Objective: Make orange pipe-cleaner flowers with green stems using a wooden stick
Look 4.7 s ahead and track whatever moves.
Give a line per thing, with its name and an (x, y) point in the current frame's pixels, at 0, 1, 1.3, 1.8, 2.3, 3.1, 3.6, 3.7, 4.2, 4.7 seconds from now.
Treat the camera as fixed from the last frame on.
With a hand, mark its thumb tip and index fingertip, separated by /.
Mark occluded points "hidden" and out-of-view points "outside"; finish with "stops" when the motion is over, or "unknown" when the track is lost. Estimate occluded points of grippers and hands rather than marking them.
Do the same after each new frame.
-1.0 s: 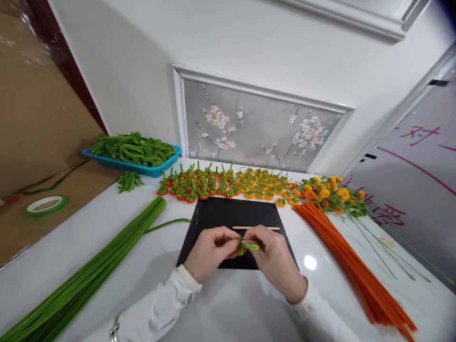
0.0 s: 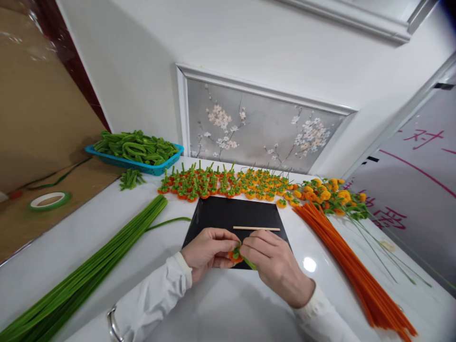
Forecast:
orange pipe-cleaner flower with green stem: (237, 254) (239, 251) (243, 241) (245, 248) (249, 254) (245, 242) (239, 234) (239, 234) (242, 224) (238, 242)
left hand: (243, 243)/(240, 244) (245, 239)/(242, 243) (244, 236)/(242, 237) (249, 239)/(250, 245) (252, 262)/(256, 257) (245, 247)/(248, 232) (239, 239)/(246, 226) (236, 238)/(245, 225) (242, 237)/(245, 239) (244, 243)/(247, 245)
right hand: (250, 249)/(237, 255) (255, 251)/(240, 249) (254, 237)/(251, 239) (251, 238)/(247, 246) (247, 242)/(245, 241) (257, 240)/(251, 246) (261, 232)/(256, 242) (252, 237)/(249, 253) (240, 240)/(238, 244) (239, 242)/(237, 248)

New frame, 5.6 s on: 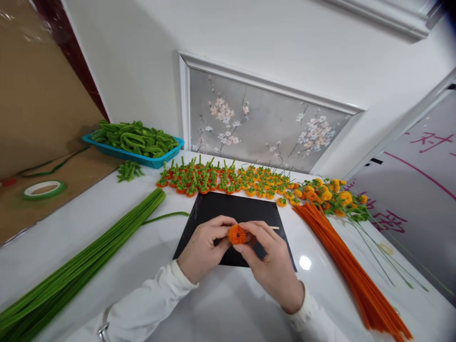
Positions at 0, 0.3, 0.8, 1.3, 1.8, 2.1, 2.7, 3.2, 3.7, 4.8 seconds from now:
left hand: (235, 234)/(246, 235) (236, 231)/(242, 225) (237, 234)/(243, 233) (238, 235)/(243, 234) (236, 237)/(245, 231) (234, 235)/(244, 231) (236, 228)/(234, 224) (235, 231)/(240, 228) (234, 230)/(239, 226) (229, 236)/(235, 237)
right hand: (242, 243)/(238, 226) (243, 242)/(236, 228) (249, 236)/(243, 236) (248, 236)/(243, 235) (247, 235)/(242, 232) (245, 235)/(238, 231) (244, 240)/(242, 222) (244, 239)/(240, 224) (244, 239)/(240, 225) (239, 242)/(233, 230)

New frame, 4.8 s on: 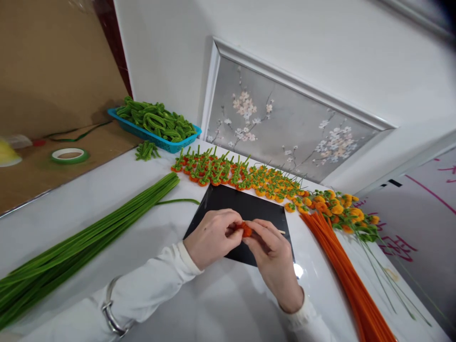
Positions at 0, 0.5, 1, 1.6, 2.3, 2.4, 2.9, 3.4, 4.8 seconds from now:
orange pipe-cleaner flower with green stem: (245, 230) (258, 223) (254, 219) (256, 222) (253, 223) (252, 222) (256, 227) (251, 228) (228, 189)
left hand: (240, 229)/(246, 231) (248, 227)/(256, 220) (251, 225)/(255, 210) (255, 231)/(256, 216) (253, 233)/(256, 214) (252, 232)/(256, 214) (254, 237)/(259, 219) (252, 237)/(256, 218) (260, 241)/(264, 226)
right hand: (249, 237)/(245, 224) (260, 233)/(263, 218) (258, 236)/(262, 211) (261, 230)/(260, 219) (257, 235)/(259, 221) (259, 235)/(261, 218) (260, 234)/(263, 227) (260, 234)/(261, 229) (242, 184)/(239, 187)

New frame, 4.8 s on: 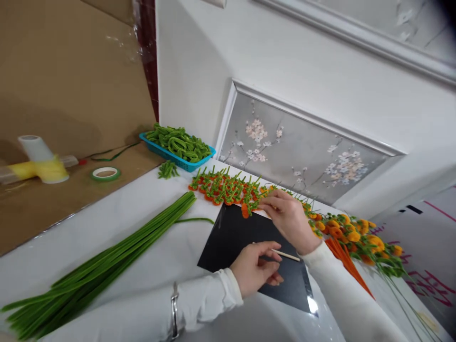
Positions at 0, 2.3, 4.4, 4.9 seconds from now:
left hand: (278, 265)/(282, 249) (226, 226)/(230, 211) (256, 256)/(269, 249) (258, 258)/(270, 250)
right hand: (261, 204)/(257, 208) outside unknown

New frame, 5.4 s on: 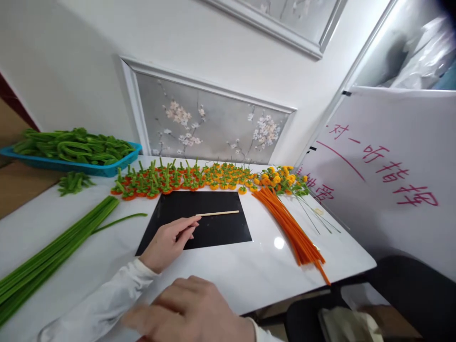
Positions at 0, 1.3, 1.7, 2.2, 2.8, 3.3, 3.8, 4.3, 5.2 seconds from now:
orange pipe cleaner: hidden hidden hidden (302, 197) (176, 247) (172, 248) (170, 251) (177, 238) (179, 241)
orange pipe cleaner: hidden hidden hidden (309, 209) (227, 231) (231, 224) (232, 223) (203, 203) (237, 216)
left hand: (192, 229)/(202, 219) (209, 208)/(213, 210) (210, 210)/(214, 212) (212, 211)/(216, 213) (189, 198)/(190, 194) (192, 200)/(193, 200) (194, 201)/(195, 212) (201, 199)/(199, 210) (201, 205)/(200, 211)

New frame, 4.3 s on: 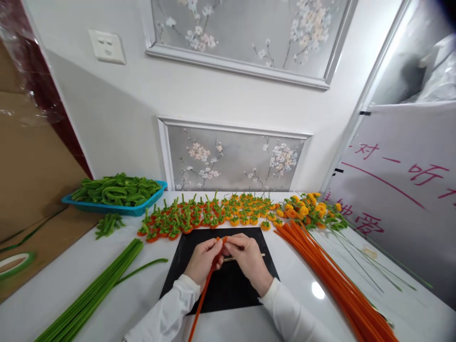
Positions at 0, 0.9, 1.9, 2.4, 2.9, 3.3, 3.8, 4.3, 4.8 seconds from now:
orange pipe cleaner: (204, 289) (206, 293) (187, 305) (179, 329) outside outside (189, 324) stops
orange pipe cleaner: (229, 241) (269, 260) (273, 254) (272, 255) (280, 261) (273, 252) (239, 251) (270, 255) (273, 255)
left hand: (228, 239)/(226, 251) (228, 245)/(227, 252) (230, 248)/(229, 258) (230, 263)/(230, 274) (235, 260)/(238, 263) (237, 258)/(238, 262) (233, 255)/(232, 258) (226, 250)/(227, 249) (232, 252)/(230, 256)
right hand: (227, 243)/(221, 242) (236, 247)/(222, 244) (235, 249)/(230, 251) (238, 258)/(239, 270) (243, 254)/(237, 252) (240, 252)/(237, 256) (241, 245)/(235, 245) (239, 250)/(230, 246) (239, 253)/(231, 247)

